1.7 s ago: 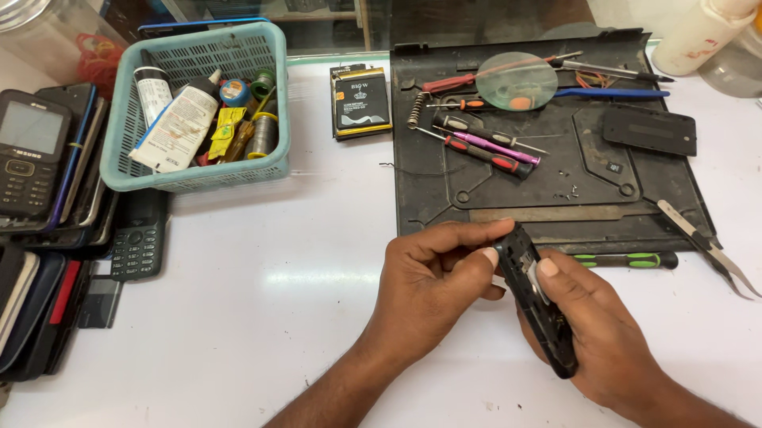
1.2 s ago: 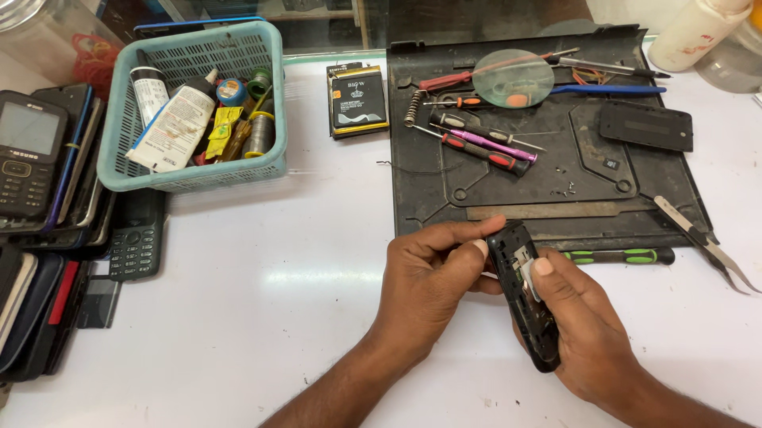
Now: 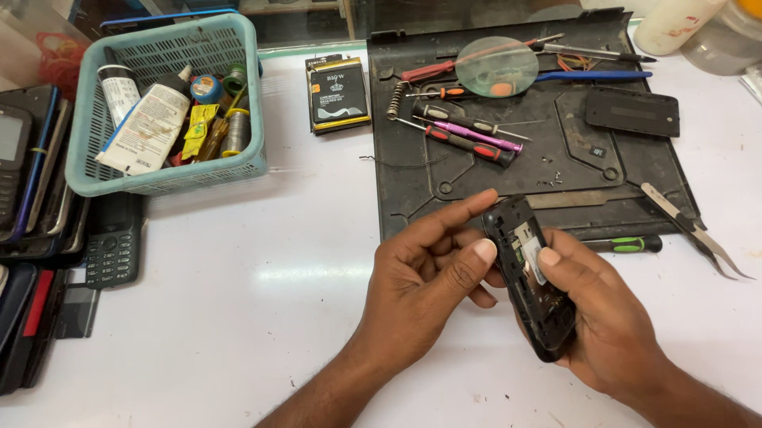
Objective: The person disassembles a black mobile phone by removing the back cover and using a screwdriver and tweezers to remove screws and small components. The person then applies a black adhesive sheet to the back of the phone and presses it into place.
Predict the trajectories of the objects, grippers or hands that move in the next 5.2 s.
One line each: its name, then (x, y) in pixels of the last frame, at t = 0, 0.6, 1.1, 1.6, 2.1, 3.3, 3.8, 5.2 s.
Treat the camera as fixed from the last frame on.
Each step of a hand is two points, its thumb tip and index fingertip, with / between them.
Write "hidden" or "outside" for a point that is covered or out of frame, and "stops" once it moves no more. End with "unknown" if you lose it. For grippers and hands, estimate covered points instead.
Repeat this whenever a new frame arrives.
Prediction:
black mobile phone: (529, 277) (530, 277) (524, 261) (501, 255) (506, 257) (500, 268) (493, 272) (503, 261)
left hand: (486, 252)/(489, 197) (483, 265)/(492, 204) (475, 249)/(480, 212) (453, 251)/(457, 183) (460, 257)/(463, 193) (444, 259)/(477, 205) (450, 265)/(477, 205) (505, 285)/(476, 187)
right hand: (553, 250)/(514, 258) (561, 262)/(525, 256) (593, 292)/(536, 259) (564, 294)/(532, 255) (553, 302)/(536, 248) (500, 309)/(519, 240) (498, 311)/(517, 246) (528, 313)/(520, 239)

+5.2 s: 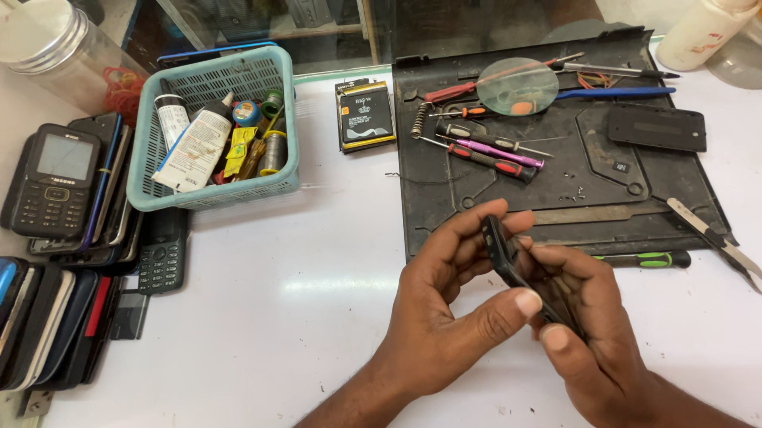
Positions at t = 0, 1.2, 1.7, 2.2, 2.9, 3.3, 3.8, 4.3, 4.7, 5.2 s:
black mobile phone: (527, 276) (548, 303) (547, 301) (537, 299) (519, 256) (508, 260) (506, 261) (506, 267) (531, 304) (561, 309)
left hand: (530, 299)/(500, 203) (504, 308)/(537, 256) (504, 290)/(527, 260) (494, 285)/(520, 259) (537, 287)/(511, 216) (482, 235)/(472, 193) (456, 215)/(482, 209) (450, 216)/(486, 218) (486, 231)/(517, 278) (521, 308)/(529, 262)
right hand: (554, 328)/(544, 254) (516, 341)/(535, 238) (530, 354)/(531, 238) (524, 347)/(526, 243) (546, 286)/(534, 251) (554, 300)/(526, 247) (613, 317)/(562, 252) (595, 318)/(567, 257) (506, 340)/(541, 247) (523, 312)/(542, 270)

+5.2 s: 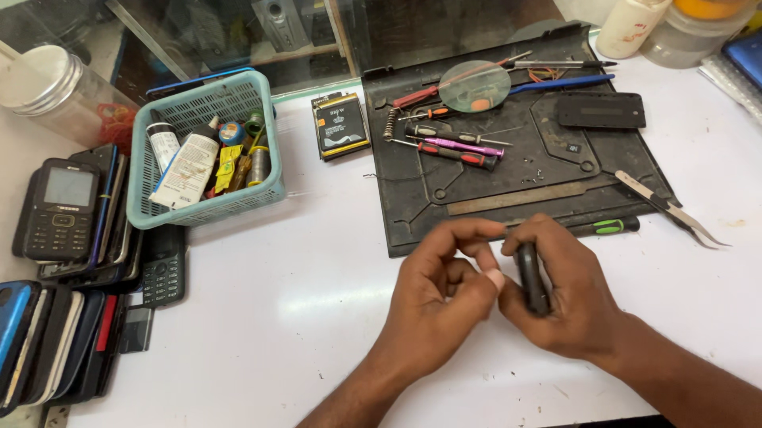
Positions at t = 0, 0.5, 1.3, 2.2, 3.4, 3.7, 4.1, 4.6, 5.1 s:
black mobile phone: (532, 279) (524, 290) (518, 291) (489, 257) (408, 242) (402, 239) (408, 238) (426, 239) (440, 249)
orange and black screwdriver: (430, 113) (430, 113) (430, 113) (430, 113) (430, 113) (430, 113) (425, 112) (539, 207) (537, 314)
left hand: (491, 279)/(497, 238) (500, 297)/(511, 252) (500, 311)/(507, 255) (435, 210)/(450, 224) (405, 203)/(429, 207) (396, 200)/(420, 206) (399, 196)/(426, 208) (422, 199)/(427, 228) (451, 213)/(452, 205)
right hand: (500, 288)/(511, 246) (494, 303)/(497, 265) (504, 306)/(503, 268) (537, 313)/(521, 273) (512, 168)/(510, 156) (471, 116)/(461, 108) (432, 112)/(426, 103) (568, 210)/(540, 176) (531, 324)/(523, 302)

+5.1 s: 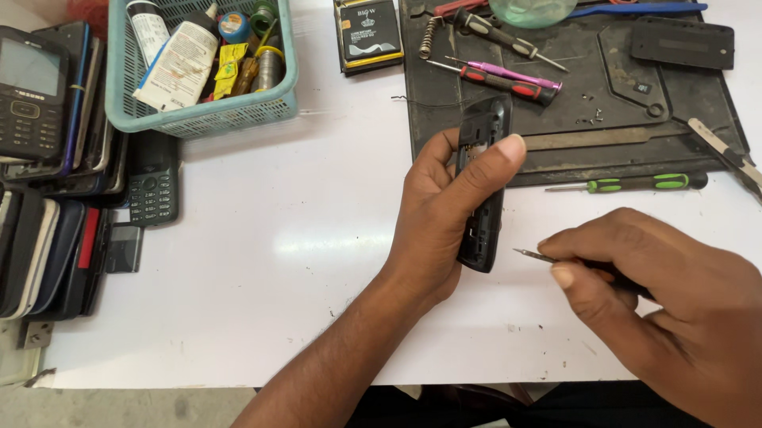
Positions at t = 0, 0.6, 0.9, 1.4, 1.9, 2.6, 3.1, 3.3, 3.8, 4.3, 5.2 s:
black mobile phone: (483, 187) (480, 187) (476, 184) (477, 190) (475, 189) (456, 187) (437, 190) (442, 189) (477, 193) (497, 185) (506, 178)
orange and black screwdriver: (583, 267) (575, 271) (580, 272) (579, 260) (571, 267) (597, 251) (561, 227) stops
left hand: (512, 141)/(499, 138) (520, 164)/(497, 151) (521, 162)/(492, 141) (533, 174)/(496, 150) (524, 169)/(496, 157) (484, 148)/(470, 164) (446, 150)/(463, 152) (447, 150)/(473, 141) (491, 152)/(487, 138) (519, 185)/(492, 147) (523, 208)/(510, 160)
right hand: (568, 278)/(559, 255) (553, 275)/(531, 241) (558, 272)/(528, 234) (534, 267)/(517, 256) (532, 268)/(523, 256) (535, 280)/(513, 253) (579, 173)/(574, 154) (571, 171)/(568, 152) (543, 205)/(543, 185) (510, 245)/(517, 190) (516, 244)/(536, 188)

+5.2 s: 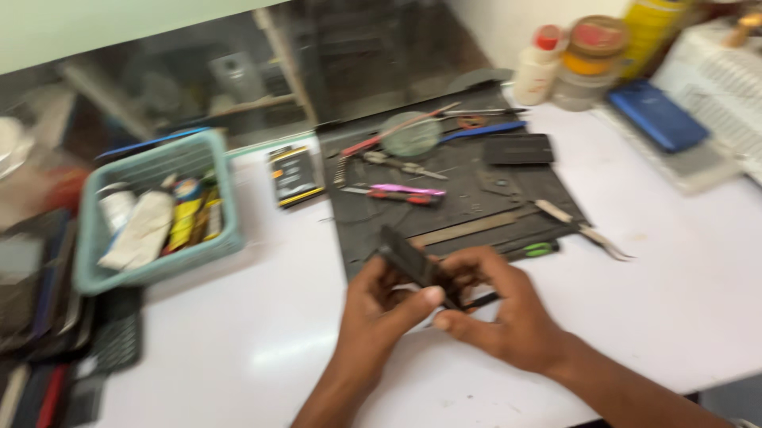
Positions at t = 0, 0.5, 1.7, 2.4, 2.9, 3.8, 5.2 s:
black mobile phone: (419, 269) (438, 253) (480, 229) (462, 236) (446, 236) (432, 280) (417, 326)
black sheet with gold GLASS lettering: hidden hidden (297, 245) (292, 220) (289, 202) (488, 233) (509, 291)
light blue plastic basket of supplies: (161, 214) (161, 214) (236, 264) (180, 213) (175, 221) stops
left hand: (433, 293)/(421, 253) (449, 284)/(437, 250) (277, 241)/(261, 226) (269, 222)/(242, 230) (270, 212)/(280, 223) (437, 255)/(435, 226) (433, 317)/(427, 264)
right hand: (440, 324)/(448, 271) (467, 299)/(469, 251) (497, 266)/(513, 230) (482, 275)/(494, 232) (467, 277)/(478, 237) (492, 238)/(488, 225) (464, 302)/(462, 291)

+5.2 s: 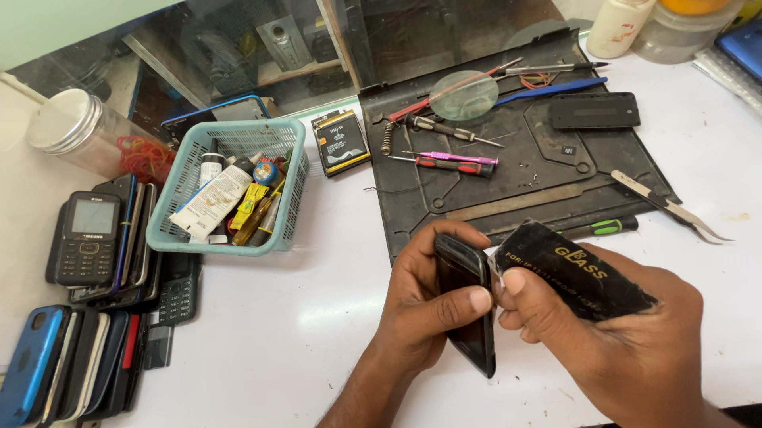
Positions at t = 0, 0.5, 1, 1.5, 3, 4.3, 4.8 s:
black mobile phone: (464, 303) (463, 291) (457, 291) (445, 309) (471, 290) (478, 308) (481, 308)
black sheet with gold GLASS lettering: (571, 273) (572, 278) (572, 259) (532, 246) (552, 237) (617, 307) (621, 325)
left hand: (484, 295)/(478, 240) (496, 294)/(472, 250) (483, 278)/(461, 235) (454, 260)/(471, 238) (469, 249)/(463, 221) (492, 307)/(488, 269) (506, 316)/(494, 277)
right hand: (519, 282)/(516, 270) (520, 286)/(518, 273) (537, 268)/(520, 267) (515, 271)/(505, 259) (526, 267)/(513, 262) (531, 296)/(534, 291) (534, 303)/(551, 289)

